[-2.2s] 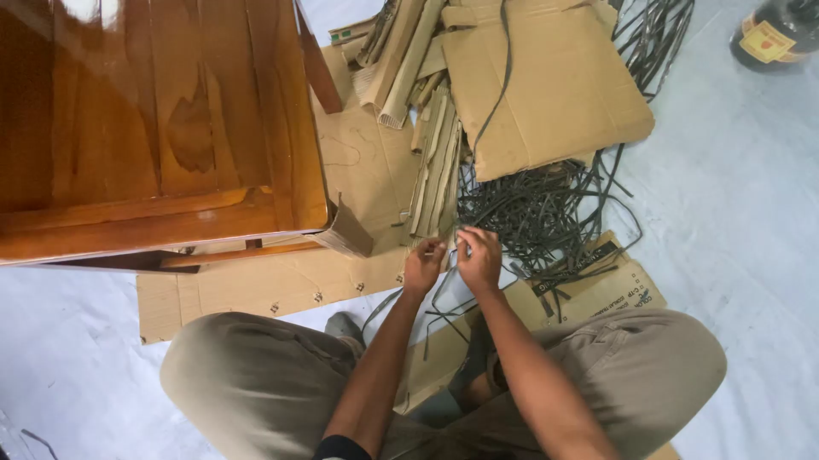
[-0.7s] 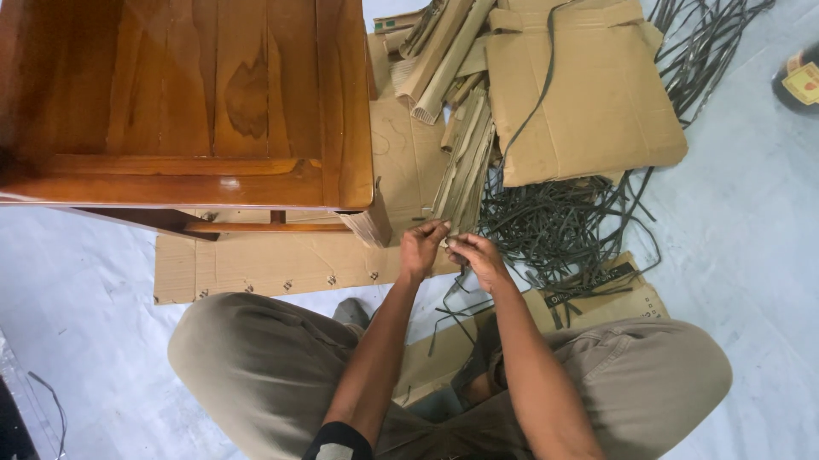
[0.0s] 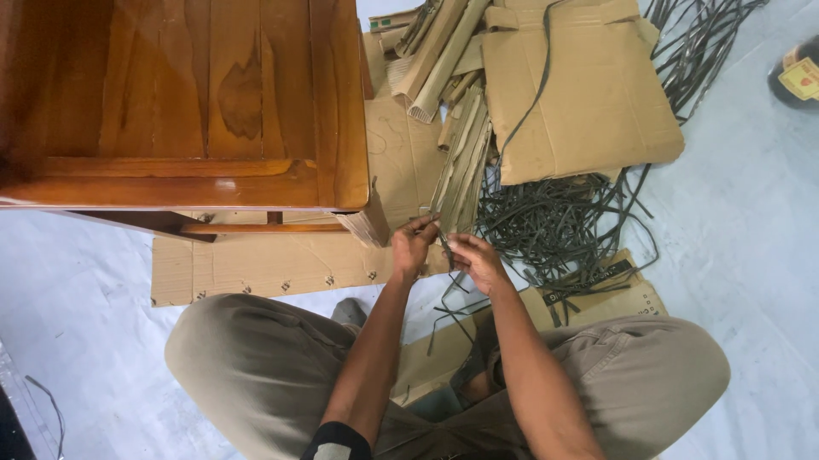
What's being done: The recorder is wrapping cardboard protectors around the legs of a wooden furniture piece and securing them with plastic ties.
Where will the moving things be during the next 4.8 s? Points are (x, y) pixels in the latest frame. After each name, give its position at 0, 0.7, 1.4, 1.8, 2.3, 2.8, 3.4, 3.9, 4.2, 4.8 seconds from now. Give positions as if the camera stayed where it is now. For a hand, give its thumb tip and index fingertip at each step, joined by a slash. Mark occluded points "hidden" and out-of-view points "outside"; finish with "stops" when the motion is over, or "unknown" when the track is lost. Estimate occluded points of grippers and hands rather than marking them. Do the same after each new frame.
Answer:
black plastic tie: (443, 239) (454, 201) hidden hidden hidden hidden hidden (335, 222) (342, 222) (343, 224)
corrugated cardboard leg protector: (366, 225) (366, 225) (349, 207) (346, 202) (341, 219) (338, 223) (336, 224) (333, 213) stops
left hand: (437, 224)/(436, 218) (399, 237)/(391, 227) (347, 227)/(306, 210) (352, 221)/(329, 211) (322, 212)/(322, 204) (295, 213)/(295, 213) (307, 228)/(305, 231) (331, 225)/(340, 228) (341, 222)/(348, 227) (345, 225)/(350, 230)
right hand: (447, 242)/(451, 237) (458, 206)/(456, 215) (365, 203)/(354, 203) (328, 222)/(334, 178) (329, 227)/(335, 188) (324, 222)/(332, 182) (323, 222)/(336, 182) (338, 223)/(348, 211) (364, 225)/(355, 221) (361, 251)/(358, 253)

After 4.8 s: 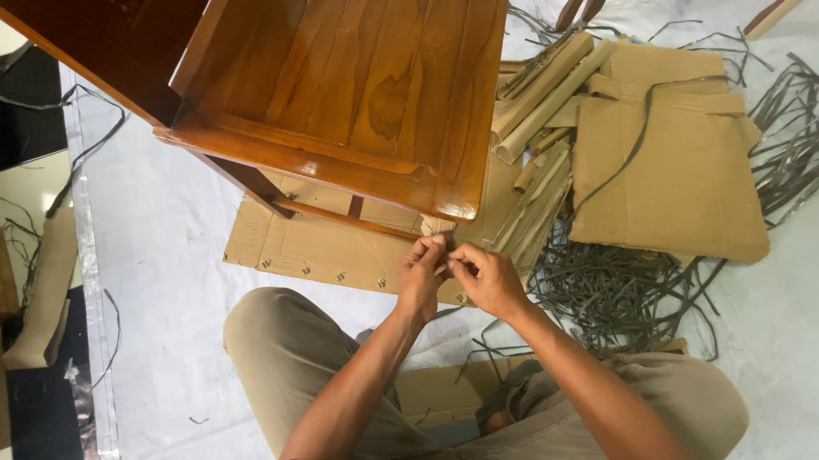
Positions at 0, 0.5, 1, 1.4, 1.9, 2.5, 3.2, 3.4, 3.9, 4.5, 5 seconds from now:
left hand: (442, 238)/(444, 244) (452, 241)/(450, 242) (461, 245)/(458, 247) (445, 251)/(450, 245) (446, 253)/(450, 245) (445, 245)/(444, 250) (447, 246)/(448, 256) (446, 242)/(447, 255) (438, 234)/(443, 242) (441, 238)/(442, 239) (452, 251)/(447, 250)
right hand: (455, 264)/(453, 265) (467, 252)/(463, 247) (445, 236)/(446, 228) (446, 233)/(451, 227) (452, 241)/(452, 233) (458, 251)/(452, 240) (465, 245)/(452, 243) (456, 247)/(453, 243) (456, 243)/(453, 241) (456, 243)/(448, 238) (458, 249)/(456, 245)

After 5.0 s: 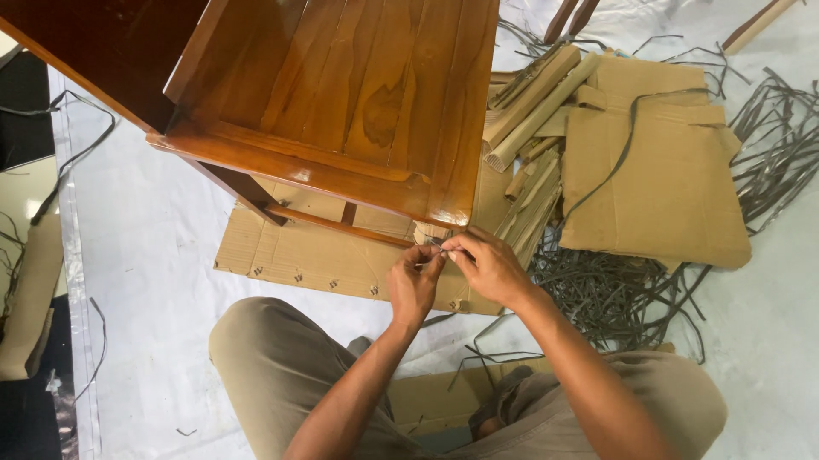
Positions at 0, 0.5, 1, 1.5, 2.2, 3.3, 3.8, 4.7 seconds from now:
left hand: (446, 257)/(441, 256) (437, 257)/(434, 263) (436, 262)/(436, 265) (429, 259)/(430, 252) (429, 265)/(439, 258) (417, 239)/(440, 249) (435, 249)/(440, 251) (436, 250)/(441, 252)
right hand: (452, 256)/(450, 251) (459, 236)/(464, 236) (458, 233)/(468, 237) (460, 247)/(461, 243) (446, 253)/(440, 245) stops

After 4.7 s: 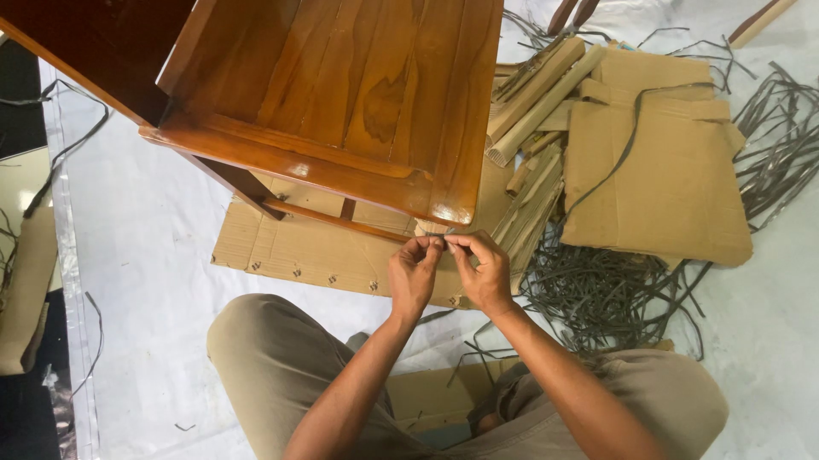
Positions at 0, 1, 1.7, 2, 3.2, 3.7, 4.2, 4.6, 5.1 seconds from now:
left hand: (438, 245)/(443, 248) (435, 251)/(436, 242) (436, 250)/(436, 243) (438, 249)/(438, 245) (430, 250)/(434, 245) (438, 246)/(437, 246) (439, 246)/(438, 248) (447, 251)/(442, 248) (476, 286)/(472, 281)
right hand: (451, 245)/(445, 239) (443, 249)/(437, 243) (443, 249)/(439, 242) (444, 250)/(441, 245) (460, 241)/(461, 239) (459, 240)/(464, 239) (460, 235)/(461, 235) (462, 237)/(463, 233) (494, 279)/(492, 273)

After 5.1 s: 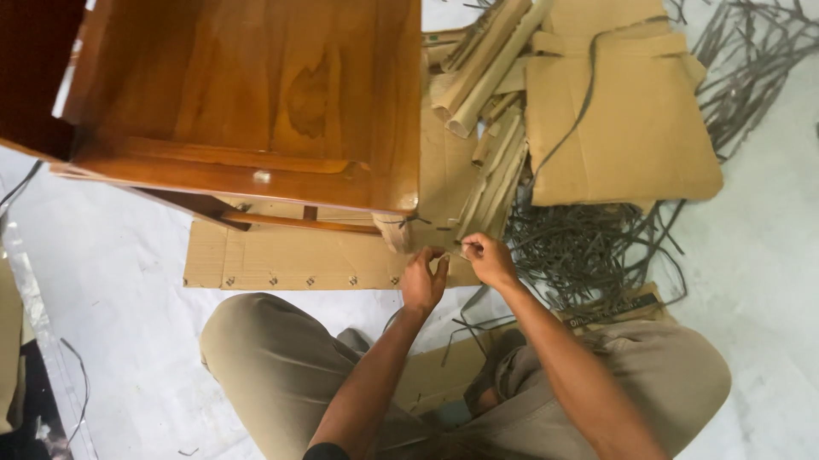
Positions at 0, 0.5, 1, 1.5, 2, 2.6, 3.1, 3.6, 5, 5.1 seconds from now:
black plastic tie: hidden (514, 263) (505, 255) (457, 264) (453, 237) (412, 209) (412, 207) (412, 207) (393, 233) (393, 234)
left hand: (446, 261)/(441, 256) (465, 292)/(463, 286) (468, 279)/(466, 273) (459, 255)/(456, 260) (445, 260)/(442, 255) (363, 202)/(358, 190) (364, 212)/(370, 199) (369, 214)/(366, 206) (388, 231)/(388, 234) (388, 231)/(388, 236)
right hand: (465, 250)/(463, 244) (516, 266)/(519, 260) (510, 257)/(507, 240) (457, 277)/(458, 277) (456, 223)/(457, 217) (417, 197)/(417, 202) (417, 204)/(415, 199) (412, 207)/(407, 202) (401, 236)/(400, 232) (399, 235)/(400, 231)

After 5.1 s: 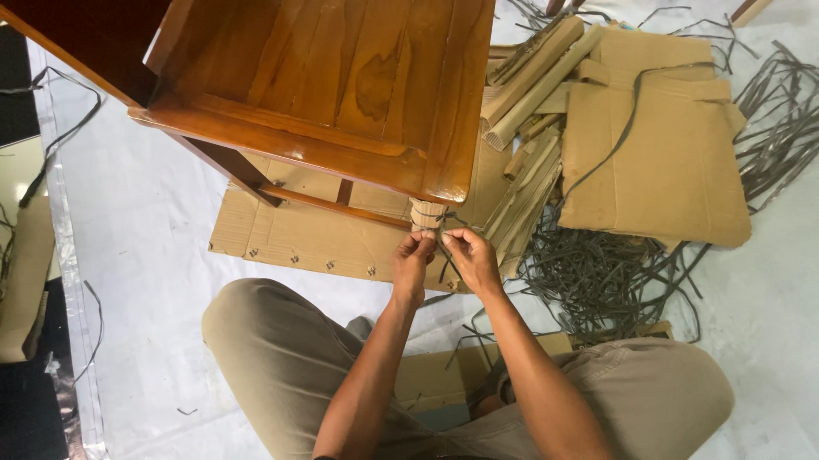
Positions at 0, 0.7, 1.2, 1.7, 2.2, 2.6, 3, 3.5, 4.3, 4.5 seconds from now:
left hand: (434, 234)/(433, 238) (437, 237)/(437, 240) (429, 241)/(432, 246) (429, 249)/(429, 257) (423, 236)/(429, 239) (427, 240)/(427, 239) (437, 250)/(434, 247) (440, 252)/(436, 252) (420, 249)/(423, 237) (421, 251)/(431, 241)

